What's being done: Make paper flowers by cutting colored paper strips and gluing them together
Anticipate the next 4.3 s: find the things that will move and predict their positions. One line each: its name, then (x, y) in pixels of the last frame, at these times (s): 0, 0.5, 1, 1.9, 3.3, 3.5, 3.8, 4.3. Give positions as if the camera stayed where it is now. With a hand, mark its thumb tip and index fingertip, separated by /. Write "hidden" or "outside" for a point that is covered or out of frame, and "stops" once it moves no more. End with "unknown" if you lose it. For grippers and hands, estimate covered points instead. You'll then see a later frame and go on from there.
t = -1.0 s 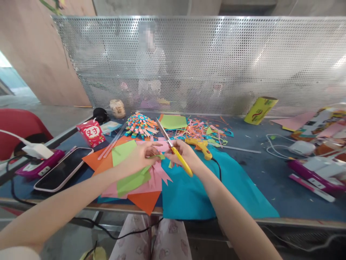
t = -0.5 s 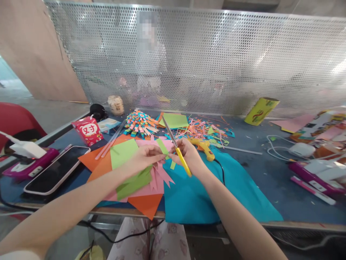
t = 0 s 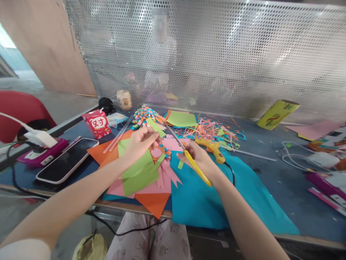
yellow-handled scissors: (187, 153) (184, 156) (185, 157) (184, 157) (185, 154) (188, 150) (214, 137) (214, 138)
short green paper strip: (156, 128) (156, 128) (157, 129) (159, 132) (165, 137) (170, 148) (173, 158) (173, 155)
left hand: (161, 133)/(158, 137) (162, 133)/(160, 138) (164, 134)/(160, 140) (164, 137)/(160, 142) (168, 143)/(164, 149) (171, 155)/(165, 159) (171, 163)/(163, 166) (169, 160)/(166, 162)
right hand: (175, 154)/(188, 153) (173, 159)/(187, 157) (173, 158)/(186, 157) (172, 159)/(186, 159) (174, 155)/(187, 158) (177, 151)/(189, 154) (205, 127)/(212, 138) (203, 132)/(207, 139)

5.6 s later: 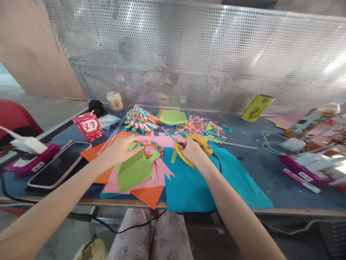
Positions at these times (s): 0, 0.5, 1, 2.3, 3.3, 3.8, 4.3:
yellow-handled scissors: (178, 149) (176, 147) (181, 140) (185, 137) (198, 131) (185, 135) (180, 144)
light green paper sheet: (134, 169) (124, 150) (160, 129) (157, 128) (182, 118) (146, 116) (125, 100)
left hand: (142, 148)/(141, 143) (128, 147)/(122, 129) (160, 142)/(158, 120) (134, 119)/(127, 109) (138, 125)/(147, 123) (150, 130)/(151, 131) (138, 120)/(140, 121)
right hand: (176, 146)/(183, 145) (171, 146)/(180, 145) (168, 146)/(180, 136) (173, 139)/(186, 136) (183, 133)/(193, 134) (173, 138)/(184, 136) (170, 147)/(181, 144)

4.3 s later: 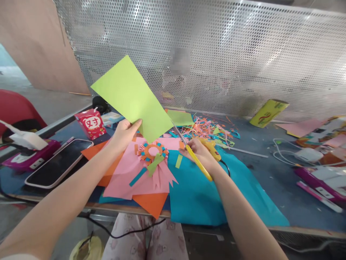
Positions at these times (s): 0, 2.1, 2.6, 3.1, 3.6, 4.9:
light green paper sheet: (132, 97) hidden hidden hidden (142, 106) (149, 112)

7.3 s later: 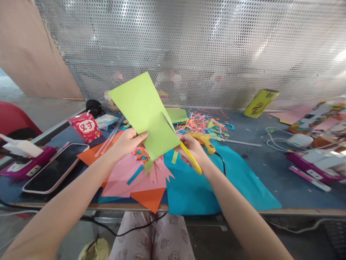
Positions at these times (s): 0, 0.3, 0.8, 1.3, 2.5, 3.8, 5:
light green paper sheet: (144, 115) (147, 116) (148, 118) (150, 121) (159, 129) (165, 138) (170, 147)
left hand: (154, 133)/(155, 135) (155, 135)/(156, 136) (156, 136)/(157, 137) (158, 138)/(157, 142) (165, 145)/(157, 152) (163, 151)/(157, 158) (167, 159)/(164, 165)

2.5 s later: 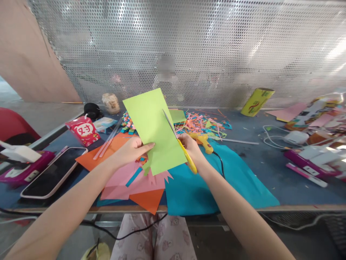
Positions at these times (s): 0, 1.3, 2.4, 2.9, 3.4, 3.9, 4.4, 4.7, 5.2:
yellow-handled scissors: (180, 142) (180, 141) (181, 139) (184, 142) (198, 132) (208, 128) (183, 138) (177, 141) (178, 142)
light green paper sheet: (155, 131) (162, 139) (168, 148) (168, 155) (120, 162) (119, 176) stops
long green paper strip: hidden hidden hidden hidden (181, 145) (181, 146) (168, 132) (163, 140) (148, 133)
left hand: (162, 146)/(154, 153) (160, 152)/(155, 159) (164, 160)/(162, 166) (162, 165)/(154, 174) (117, 158)/(113, 149) (169, 141)/(172, 139) (159, 137)/(169, 121) (153, 128)/(146, 114) (138, 121)/(133, 120)
right hand: (169, 146)/(177, 143) (169, 144)/(177, 143) (170, 144)/(179, 143) (171, 139)/(179, 142) (188, 128)/(193, 136) (198, 125)/(201, 130) (168, 147)/(180, 137) (164, 155)/(176, 142) (166, 149)/(173, 143)

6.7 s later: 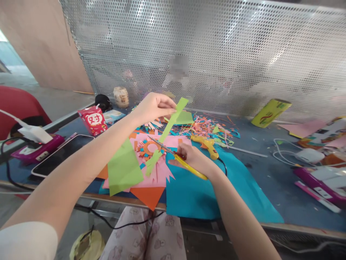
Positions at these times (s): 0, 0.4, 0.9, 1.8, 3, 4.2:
yellow-handled scissors: (177, 157) (182, 151) stops
long green paper strip: (168, 129) (146, 113) (144, 115) (143, 114) (144, 115) (148, 117)
left hand: (175, 114)/(175, 109) (142, 109)/(139, 107) (142, 111)/(137, 111) (139, 110)/(134, 111) (140, 112)/(135, 112) (144, 114)/(139, 114)
right hand: (169, 163)/(181, 157) (174, 152)/(185, 149) (170, 156)/(181, 152) stops

